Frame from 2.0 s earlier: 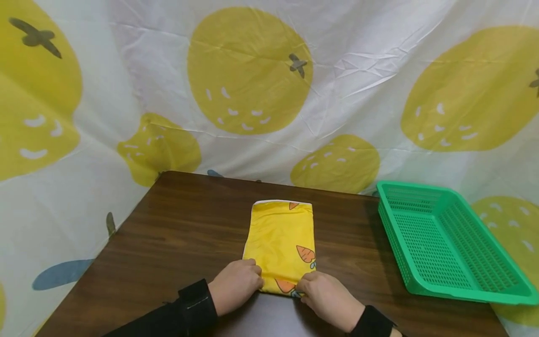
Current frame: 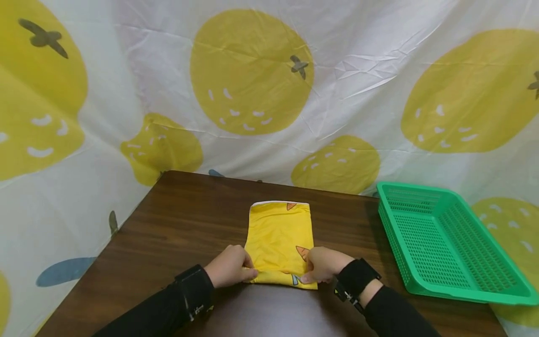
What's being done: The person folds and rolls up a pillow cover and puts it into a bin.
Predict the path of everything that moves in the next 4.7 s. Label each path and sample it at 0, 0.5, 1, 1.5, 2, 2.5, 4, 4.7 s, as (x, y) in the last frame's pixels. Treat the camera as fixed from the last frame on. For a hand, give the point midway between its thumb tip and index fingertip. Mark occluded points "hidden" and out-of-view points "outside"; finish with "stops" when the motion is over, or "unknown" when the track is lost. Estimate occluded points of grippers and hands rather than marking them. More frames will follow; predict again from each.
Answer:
yellow carrot-print pillow cover: (280, 244) (280, 244) (280, 244) (299, 254) (300, 255) (299, 255) (299, 252) (298, 251)
left hand: (252, 268) (252, 269) (252, 269) (260, 269) stops
right hand: (300, 271) (299, 278) (297, 275) (305, 292) (307, 285) (307, 281) (305, 279) (306, 272)

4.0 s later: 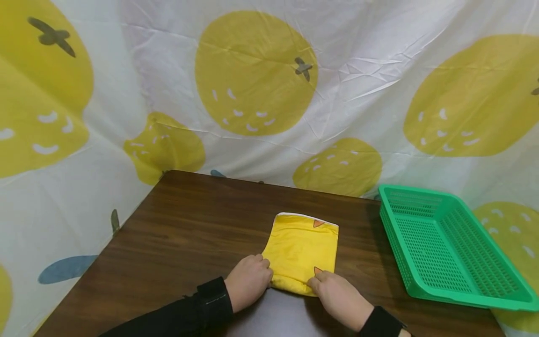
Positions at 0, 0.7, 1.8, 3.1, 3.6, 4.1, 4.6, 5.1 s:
left hand: (264, 273) (260, 270) (263, 260) (264, 257) (263, 252) (261, 258) (259, 269) (260, 265)

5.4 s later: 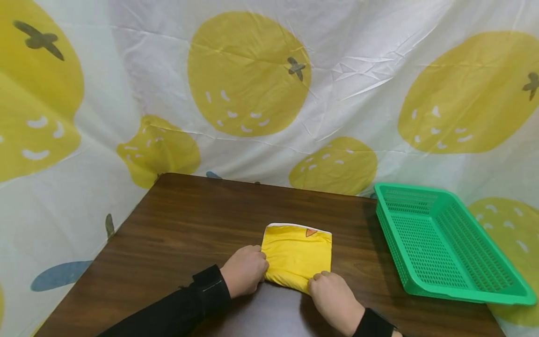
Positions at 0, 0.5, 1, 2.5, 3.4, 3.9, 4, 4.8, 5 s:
yellow carrot-print pillow cover: (296, 256) (295, 255) (293, 257) (292, 257) (293, 257) (293, 256) (293, 256) (290, 257) (287, 264)
right hand: (307, 283) (308, 282) (307, 280) (313, 273) (306, 277) (307, 284) (307, 283) (305, 278) (303, 282)

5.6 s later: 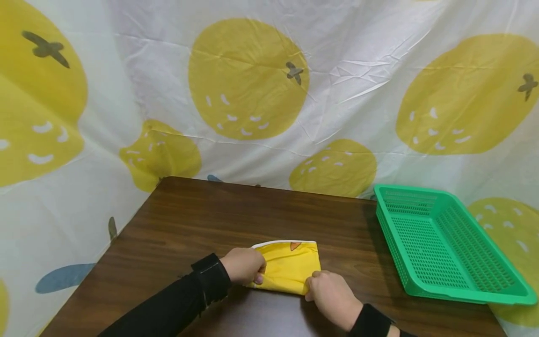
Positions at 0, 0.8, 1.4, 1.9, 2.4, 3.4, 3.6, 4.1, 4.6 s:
right hand: (303, 287) (305, 280) (306, 279) (306, 279) (303, 277) (303, 283) (303, 280) stops

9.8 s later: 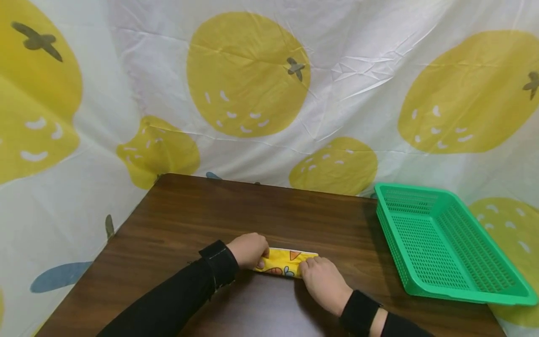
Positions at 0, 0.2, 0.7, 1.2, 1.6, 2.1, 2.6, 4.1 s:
right hand: (299, 264) (298, 269) (302, 268) (303, 268) (303, 268) (304, 266) (298, 275) (301, 268)

